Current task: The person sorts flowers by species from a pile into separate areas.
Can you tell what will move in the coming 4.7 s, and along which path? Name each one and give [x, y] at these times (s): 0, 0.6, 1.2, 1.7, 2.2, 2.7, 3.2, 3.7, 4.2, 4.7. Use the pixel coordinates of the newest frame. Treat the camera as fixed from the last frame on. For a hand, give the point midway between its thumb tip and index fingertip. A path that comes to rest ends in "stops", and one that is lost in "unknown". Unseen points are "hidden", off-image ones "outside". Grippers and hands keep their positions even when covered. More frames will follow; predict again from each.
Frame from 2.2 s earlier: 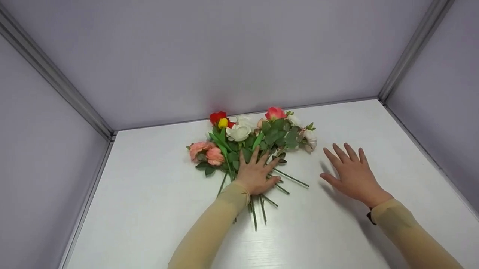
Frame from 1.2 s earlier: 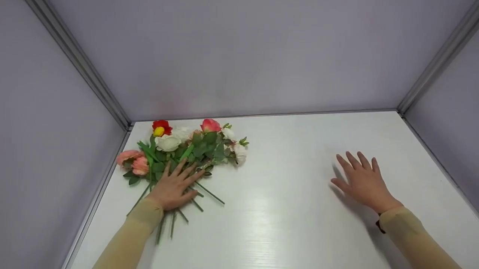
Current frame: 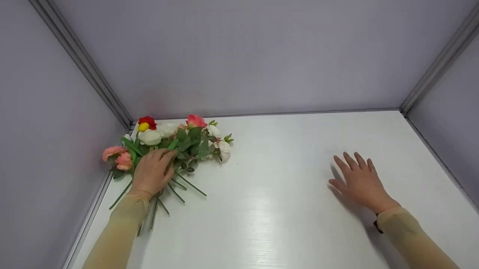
coral pink rose: [180, 149] [180, 150] [181, 150] [194, 152] [248, 148] [259, 150] [256, 151] [260, 149] [260, 150] [283, 143]
left hand: [176, 158] [175, 161] [175, 156] [199, 153] [248, 155] [260, 156] [258, 157] [262, 162] [261, 161] [277, 168]

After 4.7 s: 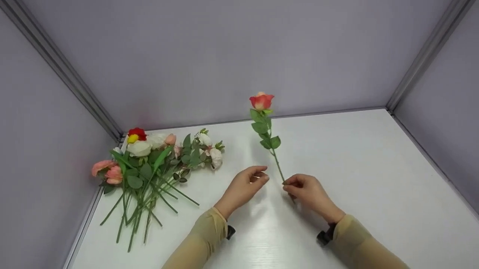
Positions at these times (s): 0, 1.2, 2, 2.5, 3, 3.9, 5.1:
coral pink rose: [272, 147] [383, 150] stops
peach tulip: [156, 165] [156, 165] [156, 165] [156, 165] [156, 167] [199, 152] [251, 154]
left hand: [269, 172] [321, 213] [300, 201] [192, 167] [151, 178] [204, 158] [253, 154]
right hand: [285, 185] [395, 176] [389, 167] [293, 175] [195, 217] [245, 190] [258, 205]

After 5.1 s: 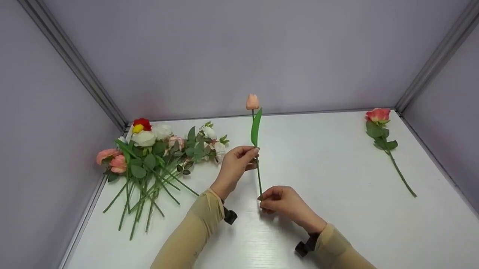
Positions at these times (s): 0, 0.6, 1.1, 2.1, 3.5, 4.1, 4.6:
peach tulip: [257, 149] [257, 151] [265, 154] [333, 150] stops
right hand: [261, 201] [261, 202] [271, 188] [338, 170] [277, 179] [221, 213] [235, 199]

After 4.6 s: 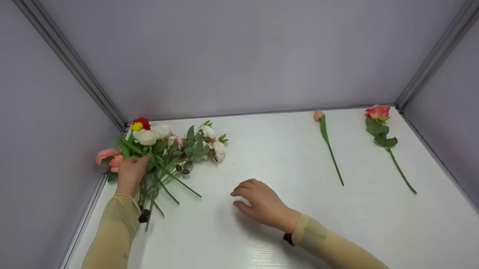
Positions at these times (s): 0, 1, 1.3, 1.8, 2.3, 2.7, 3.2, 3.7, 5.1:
white and blue tulip: [140, 155] [215, 149] [221, 154] [247, 161] [256, 144] [259, 147] [260, 151] [260, 152] [319, 148]
yellow tulip: [129, 153] [189, 139] [192, 144] [193, 148] stops
left hand: [151, 159] [222, 153] [228, 158] [250, 165] [261, 154] [261, 148] [261, 151] [261, 150] [293, 202]
right hand: [234, 198] [263, 182] [262, 183] [263, 190] [263, 188] [263, 193] [263, 193] [265, 193] [328, 168]

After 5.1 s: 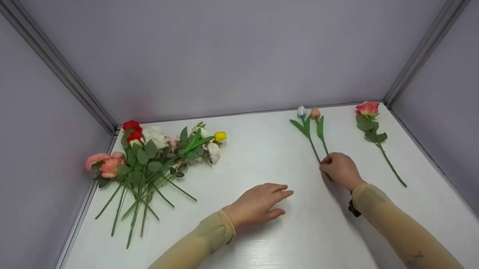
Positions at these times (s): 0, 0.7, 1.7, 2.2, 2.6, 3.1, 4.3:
yellow tulip: [186, 151] [186, 151] [186, 151] [186, 150] [185, 150] [190, 143] [249, 149]
left hand: [289, 200] [284, 199] [179, 155] [178, 158] [181, 155] [190, 149] [251, 157]
right hand: [321, 165] [326, 165] [241, 186] [200, 199] [204, 197] [232, 183] [258, 196]

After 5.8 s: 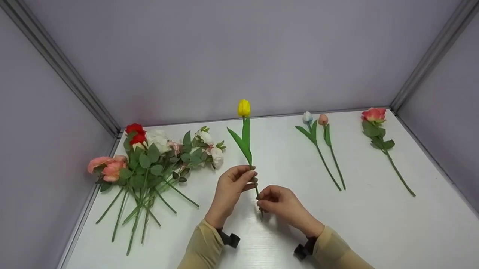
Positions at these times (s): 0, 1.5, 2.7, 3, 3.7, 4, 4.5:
yellow tulip: [250, 160] [325, 150] stops
white rose: [147, 174] [147, 174] [147, 174] [145, 181] [146, 180] [167, 169] [247, 164]
left hand: [254, 169] [298, 208] [158, 172] [146, 179] [148, 178] [171, 166] [243, 162]
right hand: [258, 199] [337, 170] [264, 179] unknown

